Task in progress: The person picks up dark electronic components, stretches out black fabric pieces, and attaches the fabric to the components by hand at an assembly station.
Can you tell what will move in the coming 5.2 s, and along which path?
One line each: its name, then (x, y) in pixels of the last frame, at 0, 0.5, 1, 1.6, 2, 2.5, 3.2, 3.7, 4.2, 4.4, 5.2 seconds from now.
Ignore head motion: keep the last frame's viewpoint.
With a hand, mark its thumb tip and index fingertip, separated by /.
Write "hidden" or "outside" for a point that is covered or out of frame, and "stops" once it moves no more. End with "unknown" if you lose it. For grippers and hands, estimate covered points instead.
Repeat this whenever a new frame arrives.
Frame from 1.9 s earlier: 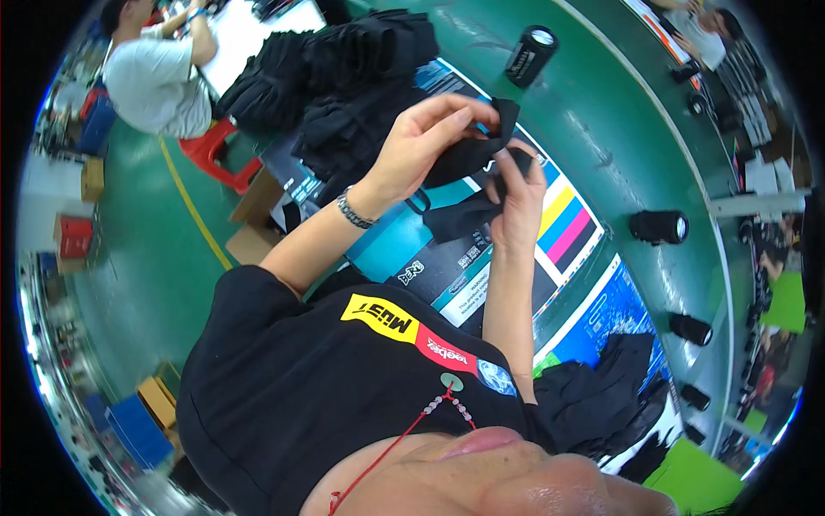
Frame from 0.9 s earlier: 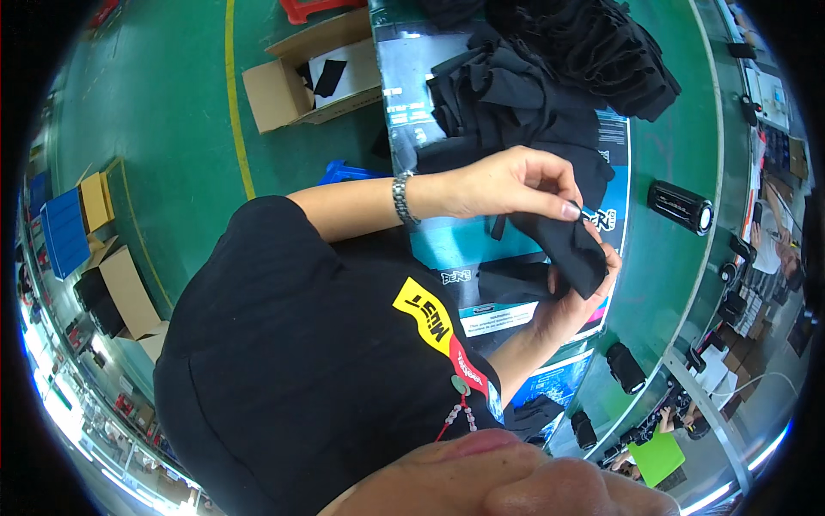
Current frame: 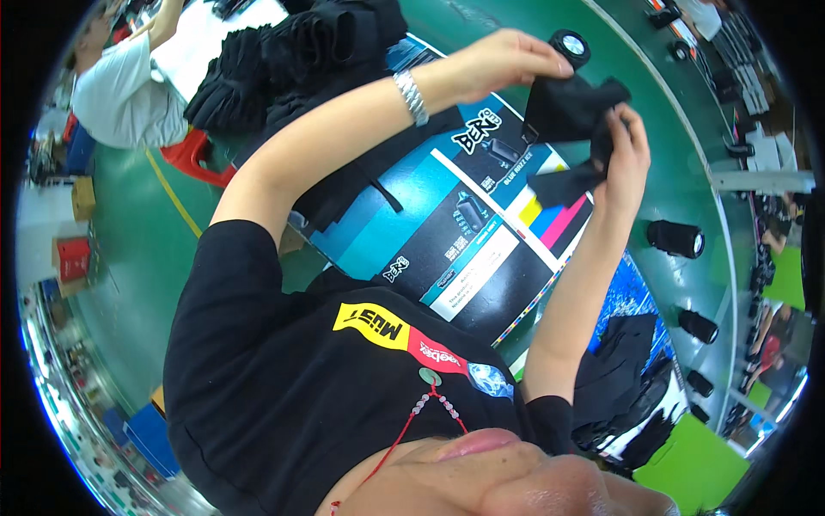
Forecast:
black cylindrical speaker: (565, 54) (566, 83) (566, 100) (579, 108) (592, 100) (576, 91) (598, 124) (609, 143) (619, 146) (612, 154) (619, 179)
black fabric sleeve: (570, 107) (567, 81) (584, 93) (578, 112) (592, 107) (581, 99) (599, 126) (625, 141) (624, 145) (613, 156) (613, 179)
black fabric strip: (565, 184) (559, 134) (584, 155) (569, 166) (551, 162) (554, 183) (580, 166) (605, 211) (588, 174) (586, 186) (584, 227)
left hand: (567, 72)/(572, 71) (560, 38)/(563, 45) (598, 60)/(599, 75) (567, 78)/(569, 77) (575, 43)/(603, 68) (550, 54)/(586, 63) (621, 101)/(611, 101) (639, 111)/(641, 101) (631, 87)/(641, 129) (628, 102)/(629, 145) (588, 220)/(582, 208)
right hand: (611, 111)/(611, 107) (599, 63)/(587, 60) (604, 95)/(598, 88) (585, 114)/(591, 117) (598, 121)/(596, 121) (596, 114)/(590, 125) (594, 117)/(631, 113) (614, 164)/(633, 149) (650, 125)/(639, 125) (642, 135)/(631, 133) (636, 191)/(629, 174)

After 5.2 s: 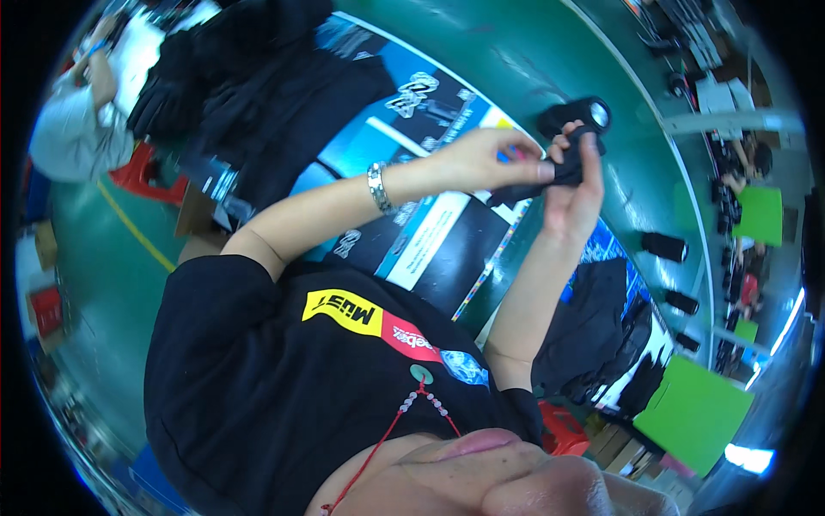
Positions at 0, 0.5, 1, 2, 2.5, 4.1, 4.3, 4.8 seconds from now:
black cylindrical speaker: outside outside outside outside hidden (488, 37) (487, 37) (508, 30)
black fabric sleeve: hidden (408, 108) (391, 126) outside outside (482, 44) (480, 45) (506, 39)
black fabric strip: (539, 181) (410, 191) (406, 195) (439, 94) (440, 27) (503, 118) (496, 124) (486, 138)
left hand: (541, 174)/(534, 162) (379, 121)/(382, 111) (359, 89)/(375, 86) outside outside (486, 19)/(489, 19) (478, 18)/(481, 16) outside
right hand: (591, 138)/(581, 123) (435, 104)/(432, 99) (439, 97)/(440, 89) outside outside (513, 57)/(509, 62) (507, 63)/(506, 67) (537, 57)/(519, 58)

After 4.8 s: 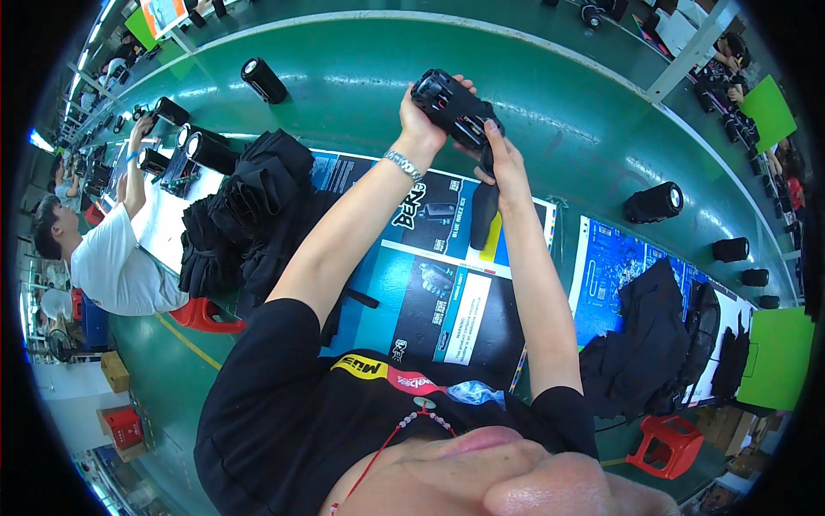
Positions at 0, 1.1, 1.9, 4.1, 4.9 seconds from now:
black cylindrical speaker: (454, 110) (499, 119) (532, 134) hidden hidden
black fabric sleeve: (460, 115) (502, 110) (533, 133) hidden hidden
black fabric strip: (483, 213) (528, 186) (523, 176) (292, 335) (426, 270)
left hand: (408, 78)/(451, 73) (506, 95)/(497, 89) (520, 81)/(545, 106) (346, 356)/(344, 362) (401, 332)/(410, 341)
right hand: (490, 120)/(481, 125) (493, 113)/(512, 105) (556, 103)/(537, 107) (216, 313)/(207, 313) (396, 268)/(395, 262)

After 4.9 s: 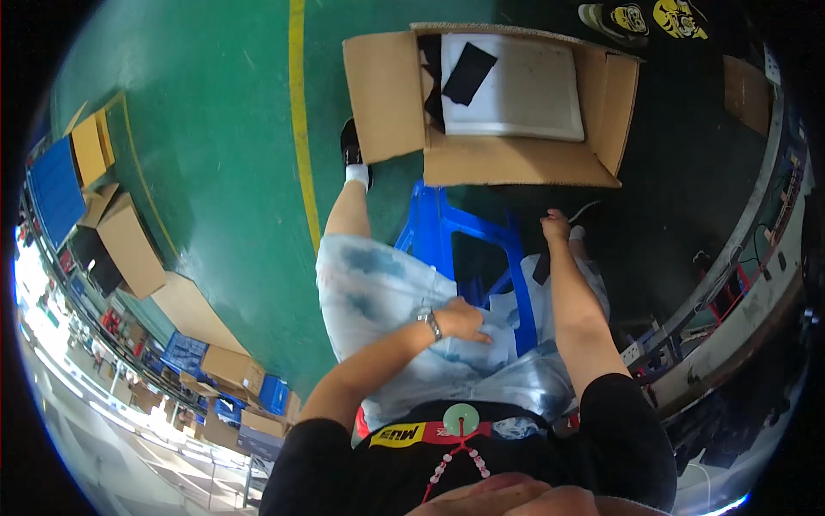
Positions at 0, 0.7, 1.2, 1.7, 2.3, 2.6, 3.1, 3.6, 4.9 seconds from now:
black fabric strip: (543, 267) hidden hidden (537, 248) (537, 188) (536, 160) (543, 209) (542, 150) (582, 389)
black fabric piece: hidden hidden hidden (499, 250) (475, 248) (471, 192) (478, 210) (474, 184) (482, 239)
black fabric piece: (469, 74) (469, 74) (469, 74) (469, 74) (486, 72) (479, 102) (514, 147) (461, 128) (479, 233)
white foam block: (512, 88) (512, 88) (512, 88) (512, 88) (512, 88) (512, 88) (512, 88) (535, 83) (575, 306)
left hand: (494, 341)/(475, 323) (477, 266)/(469, 249) (495, 268)/(485, 237) (514, 250)/(498, 210) (510, 247)/(513, 224) (497, 186)/(472, 151) (488, 164)/(486, 152) (442, 147)/(448, 145) (471, 195)/(482, 196)
right hand: (546, 218)/(551, 208) (531, 183)/(536, 164) (524, 179)/(527, 170) (508, 245)/(513, 228) (478, 95)/(477, 84) (537, 95)/(532, 78) (550, 127)/(546, 107) (522, 127)/(516, 107) (575, 347)/(583, 333)

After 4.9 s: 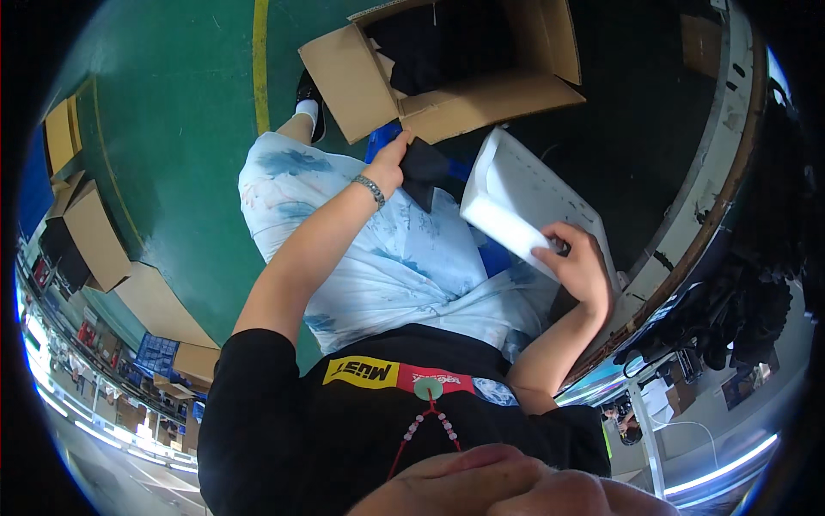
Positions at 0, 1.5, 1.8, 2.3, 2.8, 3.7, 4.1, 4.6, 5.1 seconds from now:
black fabric strip: (562, 299) (520, 236) (526, 287) (532, 379) (565, 498) (541, 482) (518, 474) (483, 439) (474, 448)
black fabric piece: (425, 170) (357, 110) (438, 242) (451, 426) outside (488, 509) outside (485, 503) (459, 478)
black fabric piece: (420, 164) (353, 100) (448, 202) (496, 454) outside hidden hidden hidden hidden
white foam block: (531, 206) (474, 191) (478, 229) (504, 385) outside (516, 476) (545, 438) (506, 389) (531, 406)
left hand: (408, 127)/(420, 128) (318, 65)/(350, 50) (500, 189)/(523, 137) (543, 439)/(570, 481) outside (497, 498)/(512, 496) outside (644, 389)/(649, 388) (448, 479)/(458, 479)
right hand: (541, 250)/(547, 235) (540, 193)/(544, 184) (570, 242)/(567, 193) (569, 386)/(595, 324) outside (575, 488)/(595, 460) (574, 484)/(583, 455) (545, 434)/(546, 411) (543, 460)/(548, 438)

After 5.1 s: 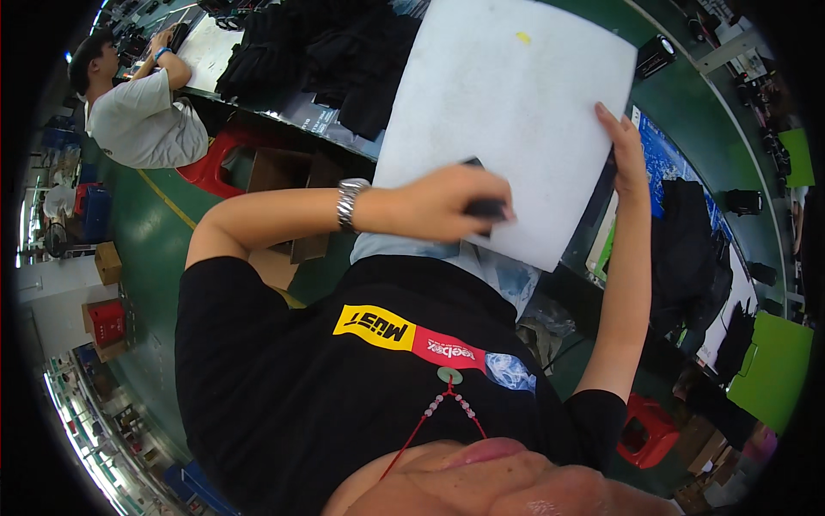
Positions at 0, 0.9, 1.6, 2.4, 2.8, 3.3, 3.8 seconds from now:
black cylindrical speaker: (654, 57) (654, 57) (654, 57) (654, 57) (654, 57) (654, 57) (701, 109)
black fabric strip: (596, 213) hidden (588, 206) (594, 178) (573, 131) (611, 140) (696, 160)
black fabric piece: (482, 204) (388, 200) (361, 163) (365, 30) (566, 67) (582, 94) (505, 75)
black fabric piece: hidden hidden hidden hidden (552, 22) (546, 61) hidden
white foam block: (505, 129) (500, 216) (479, 199) (507, 201) stops
left hand: (494, 223)/(503, 210) (415, 206)/(418, 164) (390, 179)/(386, 145) (401, 51)/(420, 38) (578, 17)/(579, 32) (562, 69)/(564, 75) (492, 57)/(507, 31)
right hand: (602, 107)/(593, 107) (561, 290)/(582, 253) (473, 197)/(475, 154) (603, 200)/(593, 178) (574, 60)/(567, 57) (629, 71)/(630, 84) (712, 106)/(722, 111)

